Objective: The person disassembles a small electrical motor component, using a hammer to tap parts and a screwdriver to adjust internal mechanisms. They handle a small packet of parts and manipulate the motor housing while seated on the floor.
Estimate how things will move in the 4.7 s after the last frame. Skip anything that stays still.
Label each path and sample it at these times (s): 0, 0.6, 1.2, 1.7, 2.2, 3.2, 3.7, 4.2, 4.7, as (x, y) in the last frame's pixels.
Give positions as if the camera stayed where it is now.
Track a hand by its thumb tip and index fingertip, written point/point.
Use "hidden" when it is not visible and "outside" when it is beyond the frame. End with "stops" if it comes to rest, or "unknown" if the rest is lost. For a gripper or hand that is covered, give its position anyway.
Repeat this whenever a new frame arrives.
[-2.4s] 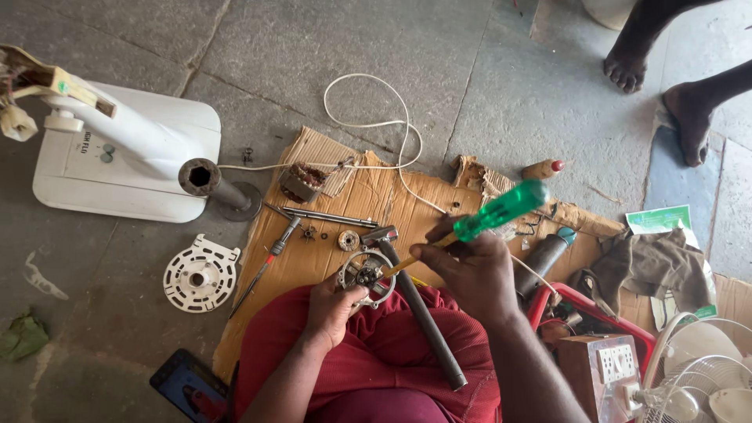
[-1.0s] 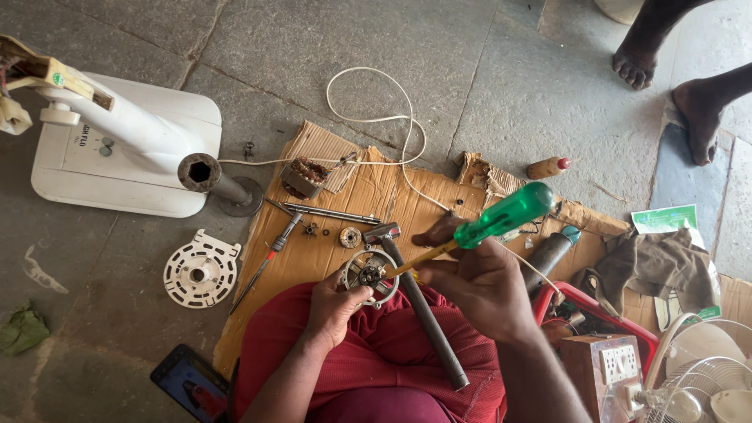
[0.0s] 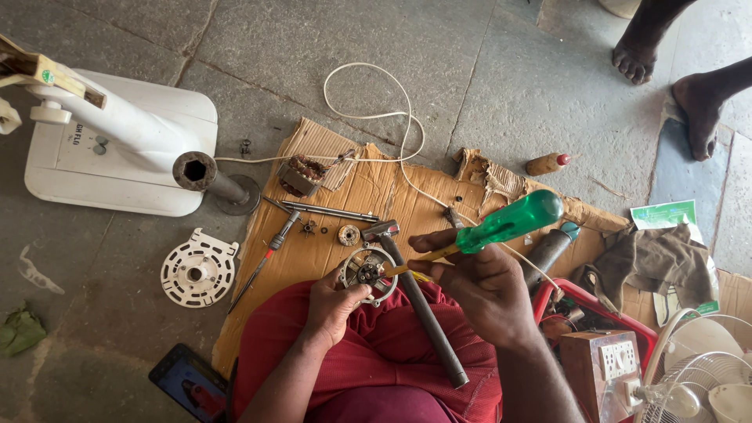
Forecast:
green-handled screwdriver: (477, 239) (479, 254) (481, 256) (484, 260) (640, 269) (411, 375) stops
round metal motor housing: (368, 276) (369, 275) (369, 276) (368, 277) (367, 274) (313, 256) (353, 278) stops
left hand: (367, 287)/(369, 270) (365, 288)/(367, 266) (365, 290)/(367, 268) (365, 289)/(366, 262) (365, 287)/(367, 269) (313, 270)/(307, 250) (358, 299)/(355, 269) (366, 298)/(359, 267) (366, 301)/(357, 264)
right hand: (435, 274)/(437, 241) (430, 277)/(432, 248) (426, 287)/(430, 262) (433, 279)/(436, 260) (571, 269)/(592, 250) (447, 349)/(440, 347) (370, 272)/(372, 268) (360, 269)/(367, 275) (363, 279)/(359, 272)

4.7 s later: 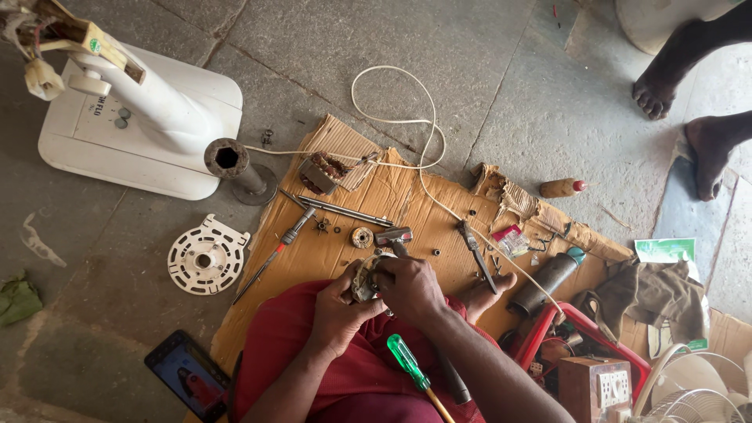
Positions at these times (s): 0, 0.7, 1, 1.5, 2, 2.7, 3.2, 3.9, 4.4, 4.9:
round metal motor housing: (371, 280) (372, 280) (372, 280) (374, 281) (377, 280) (375, 281) (377, 281) (377, 281) (386, 278) (368, 265)
small metal retainer ring: hidden hidden hidden hidden hidden hidden (385, 280) (392, 283) (406, 271) (403, 261)
left hand: (383, 301)/(375, 264) (382, 301)/(375, 261) (383, 302)/(377, 265) (382, 302)/(376, 263) (383, 303)/(373, 263) (381, 304)/(371, 263) (380, 304)/(375, 263) (383, 306)/(378, 267) (389, 301)/(381, 263) (372, 282)/(365, 261)
right hand: (381, 278)/(377, 271) (385, 276)/(385, 253) (382, 272)/(389, 278) (396, 286)/(393, 275) (378, 279)/(390, 294) (371, 287)/(382, 289) (404, 286)/(400, 276) (386, 300)/(388, 281) (417, 275)/(415, 267) (452, 270)/(448, 265)

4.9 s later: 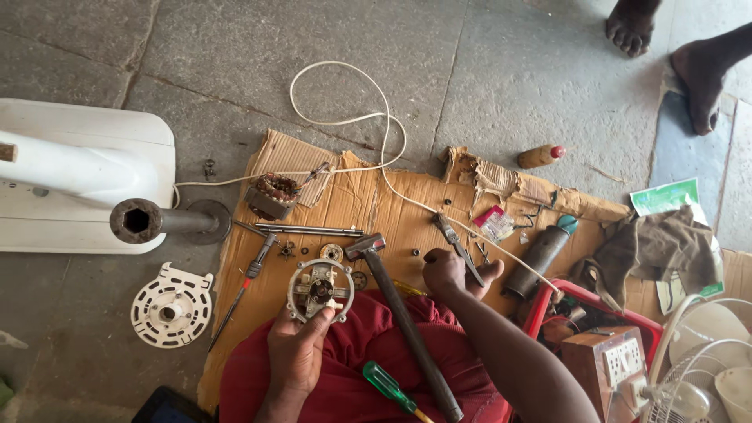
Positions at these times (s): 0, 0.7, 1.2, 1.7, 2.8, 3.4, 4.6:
round metal motor housing: (321, 291) (336, 295) (341, 294) (343, 294) (334, 294) stops
small dark metal bushing: hidden (315, 314) hidden hidden (456, 73) stops
small shiny metal bushing: (415, 251) (415, 251) (415, 251) (415, 251) (415, 251) (384, 266) (340, 294)
left hand: (326, 311)/(318, 287) (348, 323)/(317, 280) (353, 324)/(327, 279) (354, 323)/(326, 279) (340, 321)/(316, 286) (344, 325)/(318, 281) (342, 334)/(325, 285)
right hand: (431, 263)/(426, 258) (358, 299)/(349, 284) (360, 307)/(342, 287) (352, 310)/(349, 296) (418, 243)/(419, 239) (388, 277)/(389, 262) (341, 295)/(363, 252)

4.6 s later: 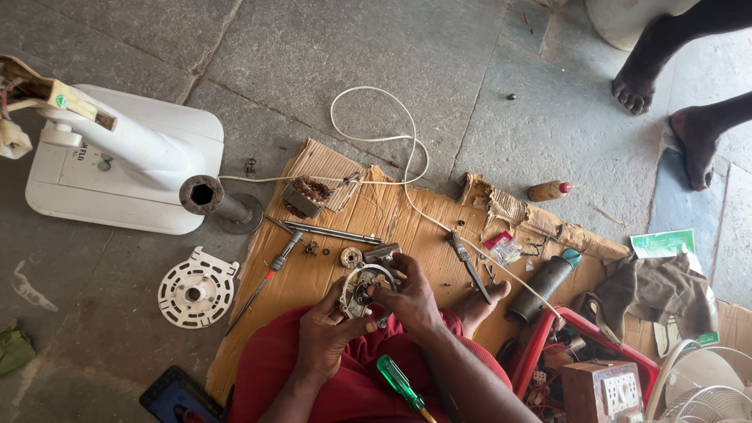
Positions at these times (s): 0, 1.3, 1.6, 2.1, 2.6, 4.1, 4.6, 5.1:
round metal motor housing: (368, 293) (371, 291) (356, 284) (318, 286) (318, 288) (372, 296) stops
left hand: (372, 325)/(359, 280) (373, 322)/(358, 279) (361, 314)/(342, 271) (322, 312)/(307, 275) (325, 320)/(302, 270) (376, 325)/(368, 277) stops
right hand: (372, 290)/(393, 255) (372, 292)/(385, 265) (436, 257)/(433, 256) (359, 284)/(365, 273) (348, 293)/(357, 268) (383, 315)/(380, 292) (387, 312)/(388, 272) (381, 314)/(378, 276)

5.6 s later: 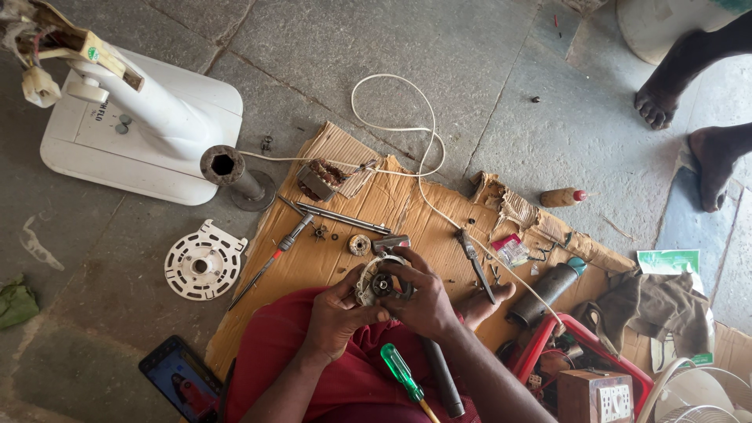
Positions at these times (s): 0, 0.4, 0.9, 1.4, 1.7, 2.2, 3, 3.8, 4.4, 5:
right hand: (383, 303)/(384, 266) (391, 283)/(396, 276) (391, 286)/(393, 279) (386, 303)/(384, 267) (383, 301)/(381, 269) (385, 300)/(381, 268) (430, 276)/(430, 268) (428, 281)/(421, 272) (398, 276)/(396, 264) (390, 278)/(388, 265)

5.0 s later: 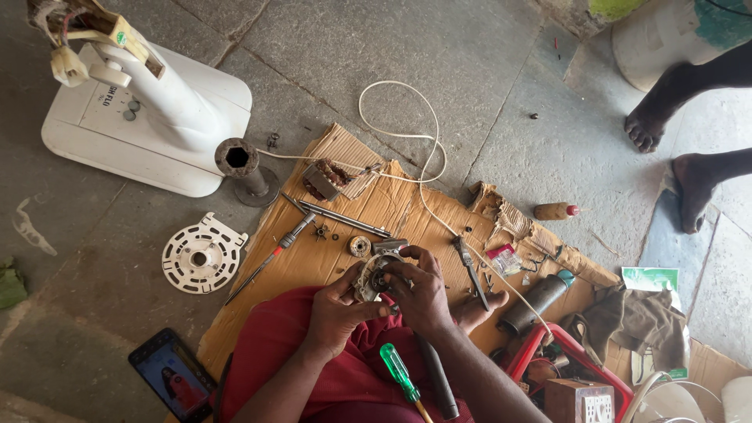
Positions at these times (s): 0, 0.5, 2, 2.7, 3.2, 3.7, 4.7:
right hand: (390, 280)/(388, 267) (390, 278)/(389, 266) (390, 269)/(395, 263) (391, 275)/(393, 263) (393, 276)/(397, 264) (465, 278)/(463, 270) (456, 283)/(448, 275)

